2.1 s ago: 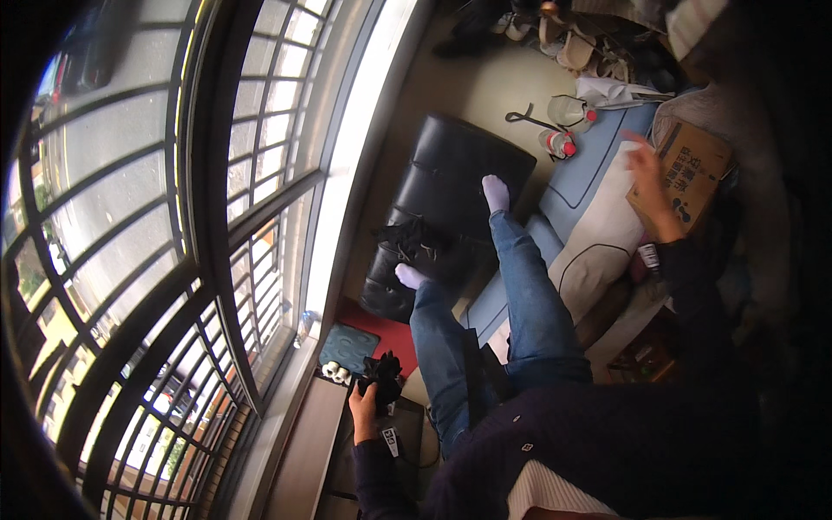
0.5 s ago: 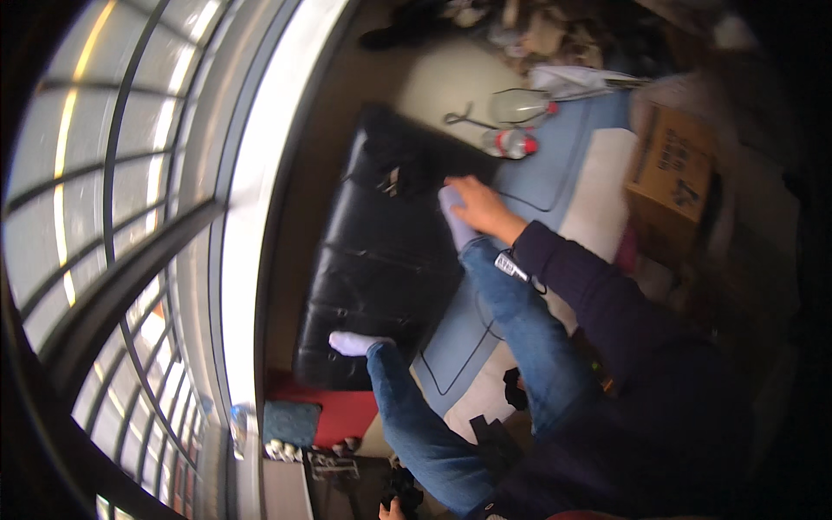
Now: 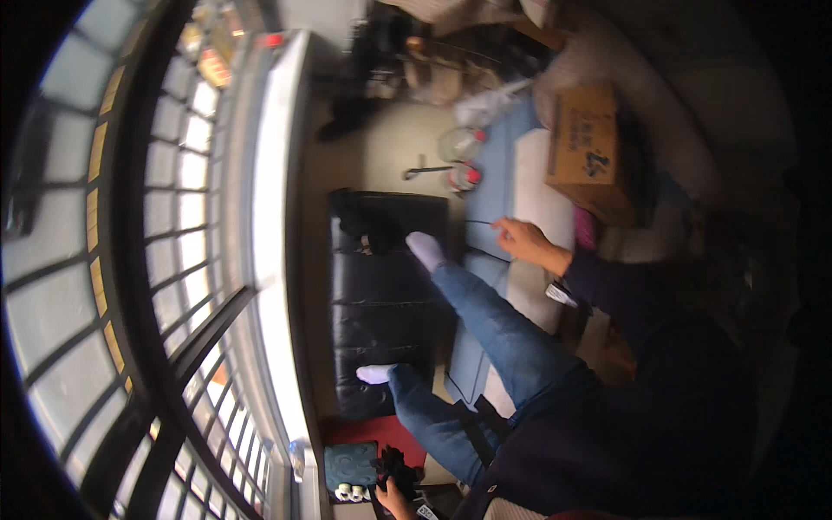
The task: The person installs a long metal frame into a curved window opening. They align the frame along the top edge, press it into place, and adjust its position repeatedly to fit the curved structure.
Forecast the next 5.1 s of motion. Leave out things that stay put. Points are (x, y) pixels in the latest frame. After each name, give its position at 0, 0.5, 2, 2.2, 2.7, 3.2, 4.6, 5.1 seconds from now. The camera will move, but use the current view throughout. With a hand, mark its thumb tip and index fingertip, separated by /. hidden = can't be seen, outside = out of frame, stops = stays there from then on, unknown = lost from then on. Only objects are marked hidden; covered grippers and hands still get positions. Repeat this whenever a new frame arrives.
black cloth: (395, 476) outside (196, 454) (193, 419) (210, 435) (252, 506) (172, 379) (194, 411)
black cloth: (403, 472) outside (349, 483) (334, 495) (324, 493) (300, 503) (318, 506) (312, 508)
left hand: (390, 478)/(385, 473) outside/(357, 519) (201, 458)/(189, 447) (202, 429)/(190, 410) (197, 417)/(197, 411) (258, 509)/(253, 504) (184, 392)/(174, 372) (179, 396)/(178, 380)
right hand: (499, 240)/(497, 227) outside (348, 494)/(325, 467) (337, 504)/(312, 482) (329, 501)/(302, 480) (304, 509)/(278, 491) (324, 511)/(297, 493) (320, 513)/(291, 495)

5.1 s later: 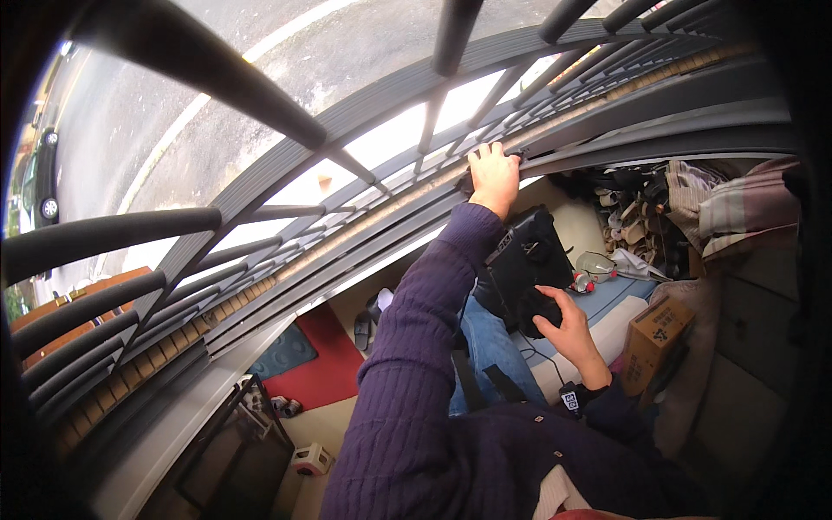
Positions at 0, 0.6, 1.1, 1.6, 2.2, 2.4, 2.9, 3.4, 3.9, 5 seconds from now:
black cloth: (473, 178) (384, 235) (222, 334) (377, 252) (491, 181) (494, 181) (486, 183) (460, 194) (513, 159) (357, 254)
black cloth: (541, 311) (522, 305) (519, 233) (498, 253) (520, 260) (522, 244) (544, 260) (531, 243) (544, 263) (526, 255)
left hand: (511, 167)/(515, 162) (380, 251)/(390, 228) (225, 341)/(222, 329) (371, 274)/(378, 242) (490, 186)/(496, 174) (491, 184)/(496, 175) (483, 189)/(486, 181) (458, 201)/(462, 193) (506, 166)/(520, 157) (350, 266)/(363, 246)
right hand: (539, 320)/(543, 290) (520, 315)/(521, 284) (518, 237)/(524, 203) (496, 258)/(500, 238) (513, 261)/(516, 239) (516, 249)/(518, 226) (537, 261)/(541, 241) (524, 247)/(526, 225) (538, 266)/(540, 246) (524, 260)/(525, 238)

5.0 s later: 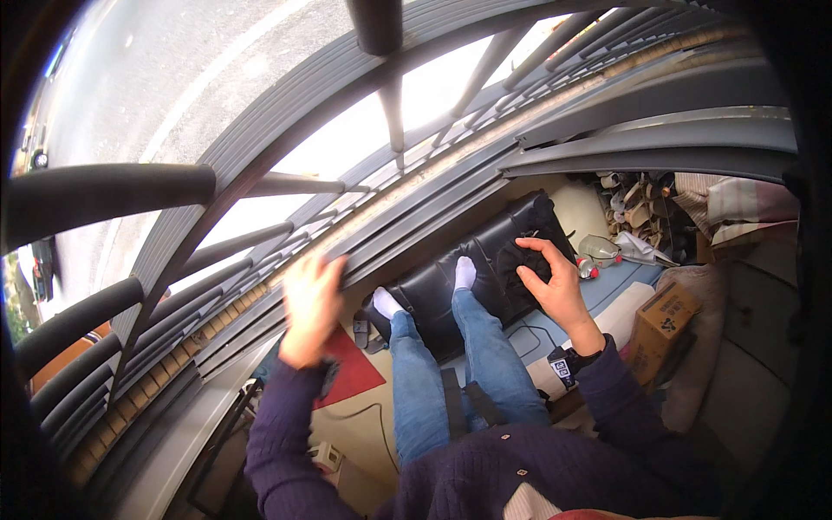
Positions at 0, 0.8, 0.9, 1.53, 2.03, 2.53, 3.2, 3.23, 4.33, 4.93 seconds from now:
black cloth: (334, 270) (505, 145) (505, 147) (504, 142) (399, 212) (278, 294) (508, 149) (508, 150) (260, 323) (477, 215)
black cloth: (525, 264) (546, 273) (543, 271) (512, 259) (494, 264) (512, 209) (544, 257) (544, 258) (474, 206) (512, 258)
left hand: (328, 284)/(340, 261) (490, 153)/(505, 138) (490, 154)/(507, 142) (495, 143)/(510, 139) (388, 216)/(401, 207) (273, 307)/(280, 285) (499, 168)/(513, 154) (500, 167)/(514, 153) (253, 332)/(261, 314) (455, 221)/(481, 198)
right hand: (523, 270)/(524, 244) (542, 278)/(544, 252) (539, 276)/(540, 251) (509, 266)/(509, 240) (495, 268)/(495, 241) (513, 217)/(519, 188) (538, 262)/(540, 237) (538, 263)/(540, 237) (458, 217)/(474, 189) (509, 258)/(512, 239)

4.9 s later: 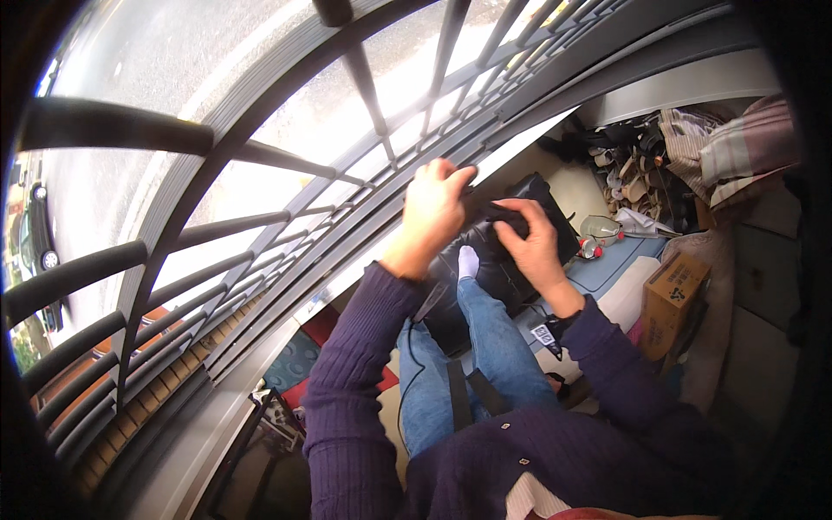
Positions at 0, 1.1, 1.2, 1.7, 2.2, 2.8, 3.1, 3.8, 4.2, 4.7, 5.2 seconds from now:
black cloth: (463, 188) (311, 294) (271, 333) (350, 265) (243, 359) (327, 264) (237, 310) (317, 267) (288, 279) (279, 291) (285, 292)
black cloth: (502, 225) (527, 263) (518, 275) (532, 268) (521, 267) (516, 315) (513, 323) (484, 351) (500, 358) (483, 355) (477, 363)
left hand: (443, 196)/(465, 171) (312, 303)/(310, 289) (274, 337)/(270, 326) (341, 274)/(350, 254) (247, 355)/(247, 356) (321, 284)/(330, 260) (236, 308)/(234, 306) (312, 277)/(321, 267) (286, 284)/(287, 281) (275, 298)/(281, 284) (293, 295)/(287, 291)
right hand: (499, 226)/(499, 206) (520, 263)/(519, 245) (510, 274)/(509, 255) (524, 269)/(525, 249) (515, 267)/(515, 244) (508, 315)/(509, 294) (506, 324)/(507, 304) (483, 356)/(481, 336) (500, 365)/(500, 347) (484, 363)/(483, 345) (476, 370)/(473, 352)

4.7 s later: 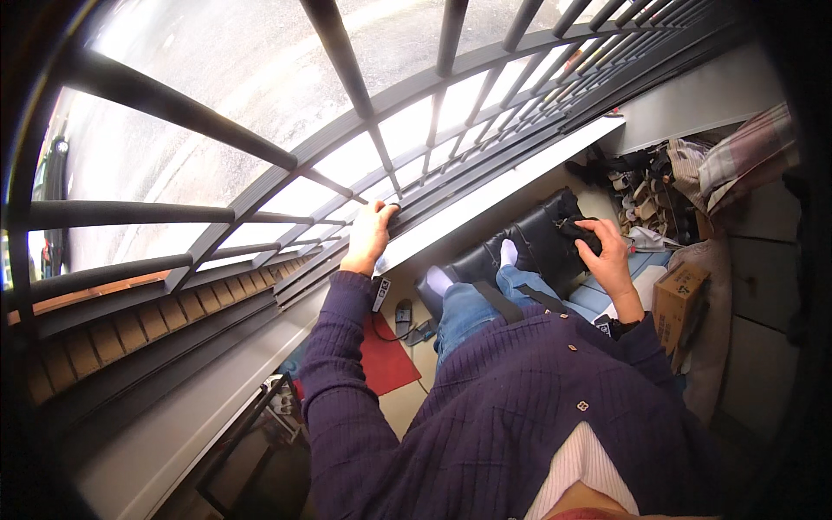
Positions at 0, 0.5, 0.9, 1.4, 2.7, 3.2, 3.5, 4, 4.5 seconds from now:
black cloth: (390, 214) (393, 218) (392, 213) (369, 202) (393, 214) (524, 149) (542, 142) (523, 155) (337, 271)
black cloth: (582, 235) (580, 240) (576, 238) (574, 236) (570, 238) (615, 205) (627, 196) (624, 179) (618, 177)
left hand: (383, 222)/(394, 208) (404, 218)/(394, 219) (394, 218)/(393, 217) (373, 203)/(369, 196) (392, 213)/(393, 202) (525, 155)/(531, 152) (542, 149)/(548, 142) (549, 146)/(545, 148) (366, 252)/(363, 257)
right hand: (583, 243)/(583, 226) (579, 248)/(578, 229) (574, 244)/(573, 225) (573, 242)/(572, 222) (567, 242)/(565, 226) (612, 209)/(611, 194) (624, 200)/(623, 187) (624, 184)/(621, 171) (615, 181)/(613, 168)

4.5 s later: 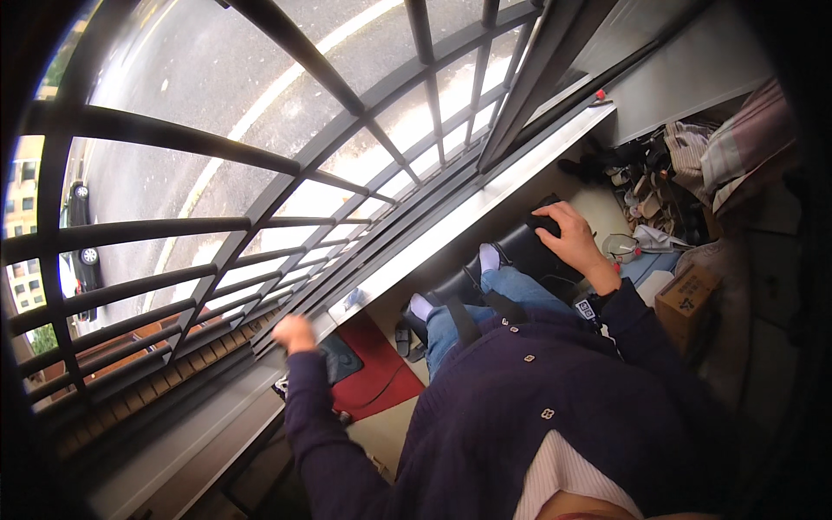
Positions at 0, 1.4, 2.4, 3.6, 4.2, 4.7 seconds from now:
black cloth: (285, 333) (418, 255) (435, 273) (367, 363) (330, 377) (276, 324)
black cloth: (545, 222) (450, 268) (458, 257) (479, 183) (358, 250) (477, 186)
left hand: (306, 315)/(307, 318) (407, 255)/(400, 242) (425, 246)/(436, 247) (350, 347)/(359, 352) (310, 359)/(319, 363) (273, 318)/(271, 319)
right hand: (540, 228)/(538, 212) (435, 236)/(418, 242) (450, 257)/(431, 239) (477, 192)/(480, 184) (360, 268)/(353, 247) (476, 195)/(478, 183)

